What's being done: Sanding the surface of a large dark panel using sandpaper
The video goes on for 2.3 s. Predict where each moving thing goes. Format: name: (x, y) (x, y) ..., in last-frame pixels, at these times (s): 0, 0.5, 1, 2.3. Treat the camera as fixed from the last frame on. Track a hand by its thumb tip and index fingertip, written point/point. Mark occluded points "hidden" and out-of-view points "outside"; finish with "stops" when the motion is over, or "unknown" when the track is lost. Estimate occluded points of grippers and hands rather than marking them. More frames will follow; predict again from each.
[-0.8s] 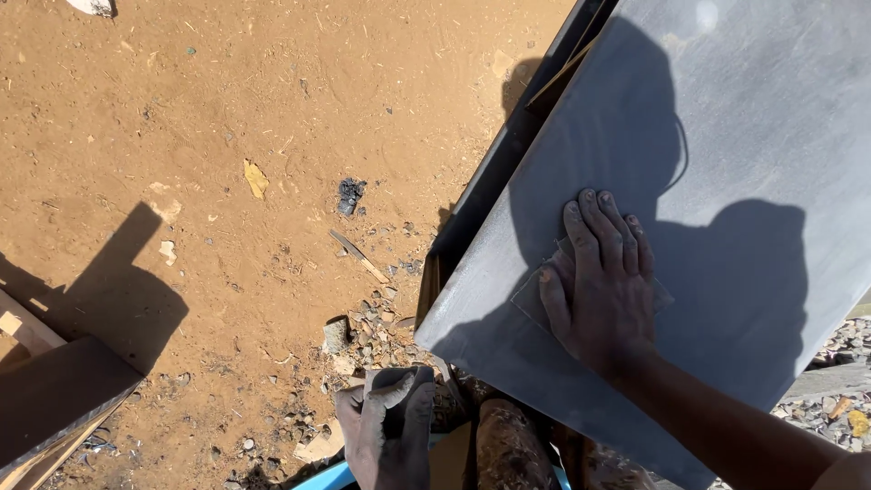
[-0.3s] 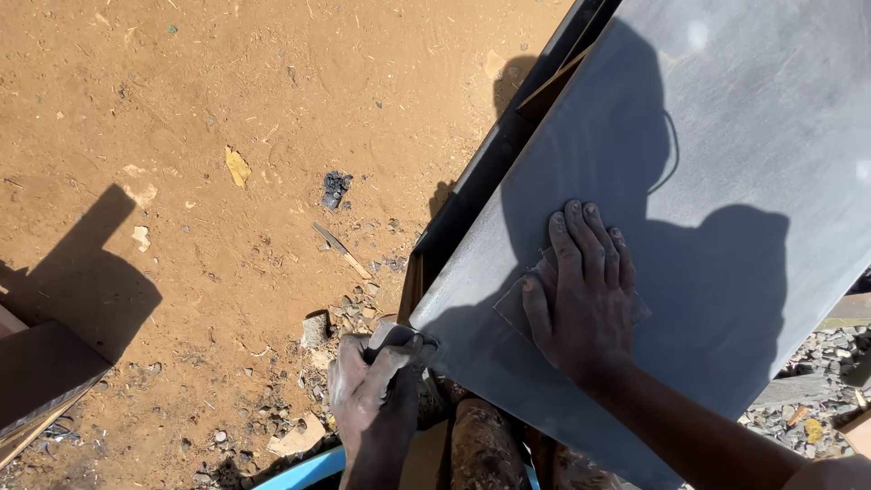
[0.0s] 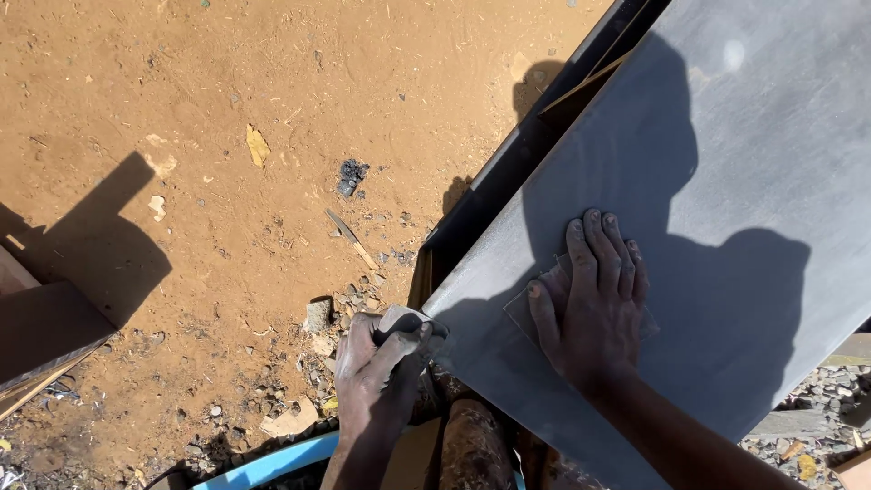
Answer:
folded dark gray sandpaper: (406, 328) (362, 373) (407, 341) (405, 309)
left hand: (420, 335)/(429, 330) (389, 388)/(383, 381) (422, 344)/(429, 344) (419, 334)/(431, 318)

